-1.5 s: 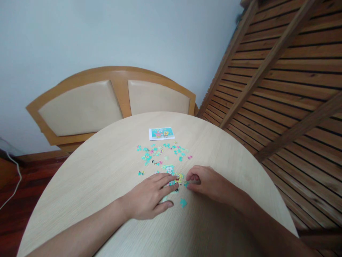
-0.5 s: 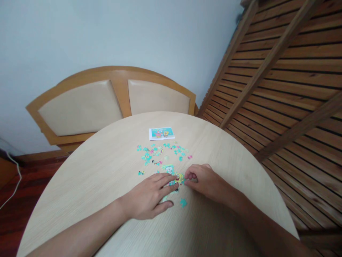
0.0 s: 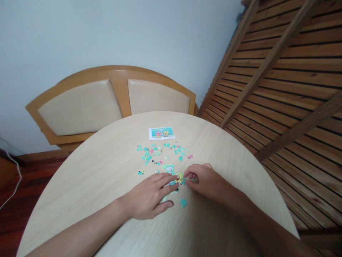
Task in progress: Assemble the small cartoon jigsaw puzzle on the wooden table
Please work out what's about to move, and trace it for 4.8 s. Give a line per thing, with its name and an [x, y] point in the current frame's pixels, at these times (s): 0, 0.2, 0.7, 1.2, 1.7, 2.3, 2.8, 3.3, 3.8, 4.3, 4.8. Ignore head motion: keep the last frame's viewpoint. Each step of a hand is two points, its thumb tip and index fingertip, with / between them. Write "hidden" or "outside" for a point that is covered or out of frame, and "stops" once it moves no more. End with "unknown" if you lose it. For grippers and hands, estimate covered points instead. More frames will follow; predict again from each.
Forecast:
yellow and dark puzzle piece: [153, 161] [153, 161] [153, 161] [153, 161] [153, 161] [153, 161] hidden hidden hidden [152, 166] [153, 169]
left hand: [172, 207]/[181, 188] [172, 207]/[181, 188] [172, 206]/[181, 187] [172, 207]/[181, 187] [172, 206]/[182, 188] [172, 205]/[180, 186] [156, 171]/[159, 166] [151, 164]/[154, 161] [153, 165]/[152, 168] [153, 167]/[153, 167] [153, 168]/[154, 170]
right hand: [187, 181]/[185, 180] [186, 181]/[183, 179] [189, 181]/[188, 181] [192, 181]/[190, 182] [190, 160]/[190, 157] [185, 163]/[182, 157] [185, 164]/[181, 160] stops

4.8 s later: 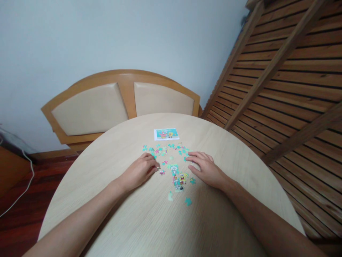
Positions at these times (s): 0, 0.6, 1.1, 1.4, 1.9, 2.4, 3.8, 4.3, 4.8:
teal puzzle piece: [193, 181] [193, 181] [193, 181] [193, 181] [193, 181] [193, 181] [195, 174] stops
yellow and dark puzzle piece: [159, 168] [173, 176] [184, 178] [183, 177] [183, 178] [183, 178] hidden [180, 176] [180, 176]
left hand: [158, 168]/[159, 169] [177, 178]/[173, 183] [178, 196]/[184, 187] [177, 197]/[181, 191] [177, 198]/[181, 190] [178, 199]/[182, 191] [178, 201]/[183, 184] [151, 159]/[151, 149] [151, 154]/[153, 151]
right hand: [190, 166]/[186, 161] [177, 177]/[175, 179] [186, 182]/[188, 184] [186, 182]/[187, 185] [186, 181]/[188, 183] [188, 190]/[185, 186] [195, 174]/[197, 173] [195, 167]/[193, 165] [196, 167]/[193, 165]

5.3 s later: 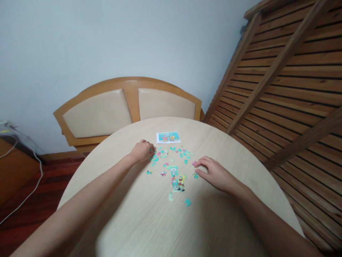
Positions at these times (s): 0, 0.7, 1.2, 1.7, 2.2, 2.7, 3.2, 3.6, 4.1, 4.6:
teal and yellow puzzle piece: [159, 149] [159, 151] [177, 171] [179, 175] [179, 174] [180, 175] [180, 174] [180, 173] stops
left hand: [153, 153]/[153, 153] [153, 155]/[157, 155] [177, 173]/[176, 173] [182, 175]/[179, 180] [180, 178]/[178, 177] [179, 176]/[178, 176] [178, 177]/[178, 176] [179, 196]/[180, 193] [184, 212]/[181, 194] [184, 213]/[180, 195]
right hand: [196, 169]/[194, 168] [196, 170]/[194, 169] [186, 174]/[184, 172] [184, 174]/[180, 175] [184, 173]/[178, 173] [183, 178]/[179, 175] [184, 175]/[180, 175] [182, 172]/[178, 173] [178, 174]/[175, 176] [179, 171]/[176, 173]

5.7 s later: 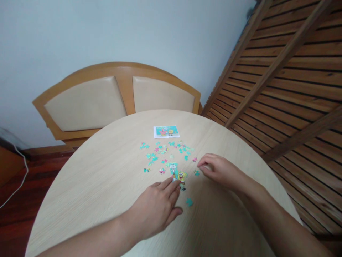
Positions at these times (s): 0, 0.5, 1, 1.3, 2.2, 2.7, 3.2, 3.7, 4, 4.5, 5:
teal, yellow and black puzzle piece: [146, 170] [146, 170] [146, 170] [146, 170] [146, 170] [146, 170] [147, 171] [169, 172] [175, 175] [185, 174] [184, 175]
left hand: [182, 211]/[181, 189] [182, 214]/[181, 189] [183, 213]/[182, 189] [182, 213]/[182, 189] [181, 212]/[181, 190] [142, 168]/[142, 169] [144, 171]/[145, 172] [168, 172]/[166, 176] [177, 177]/[175, 182] [178, 194]/[185, 183] [180, 196]/[185, 184]
right hand: [200, 167]/[197, 168] [199, 174]/[197, 171] [197, 172]/[197, 172] [197, 168]/[195, 166] [190, 165]/[185, 154] [189, 168]/[184, 157] [189, 170]/[184, 161] [184, 172]/[179, 167] [178, 178]/[175, 175] [189, 174]/[185, 175] [188, 175]/[183, 176]

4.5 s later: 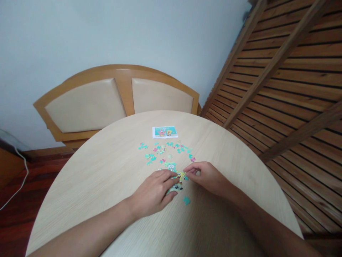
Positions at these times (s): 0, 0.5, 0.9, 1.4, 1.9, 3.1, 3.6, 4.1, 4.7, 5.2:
teal puzzle piece: hidden hidden hidden hidden hidden [194, 170] [191, 177] [187, 180] stops
left hand: [176, 193]/[183, 182] [177, 194]/[183, 183] [177, 193]/[182, 186] [176, 193]/[183, 186] [176, 194]/[182, 185] [182, 202]/[185, 183] stops
right hand: [187, 173]/[183, 174] [186, 174]/[181, 175] [185, 176]/[180, 179] [185, 176]/[184, 179] [190, 178]/[188, 180] [195, 171]/[193, 167] [192, 179]/[192, 176] [188, 181]/[189, 178] [187, 181]/[188, 176] [192, 179]/[190, 176]

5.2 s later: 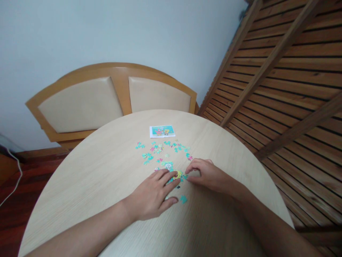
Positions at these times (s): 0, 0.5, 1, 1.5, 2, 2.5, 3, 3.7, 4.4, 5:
plain turquoise puzzle piece: [183, 199] [183, 199] [183, 199] [183, 199] [183, 199] [183, 198] [195, 172] [197, 165] stops
left hand: [178, 201]/[182, 182] [178, 201]/[182, 181] [178, 201]/[182, 181] [178, 201]/[182, 181] [172, 193]/[181, 178] [166, 201]/[169, 199] [156, 176]/[156, 181] [152, 170]/[156, 170] [165, 192]/[173, 184] [164, 192]/[173, 185]
right hand: [189, 178]/[187, 175] [188, 179]/[188, 177] [187, 181]/[187, 178] [185, 180]/[185, 179] [183, 181]/[185, 180] [182, 207]/[180, 202] [196, 172]/[195, 174] [190, 163]/[186, 160] [177, 143]/[179, 140] [174, 145]/[173, 143]

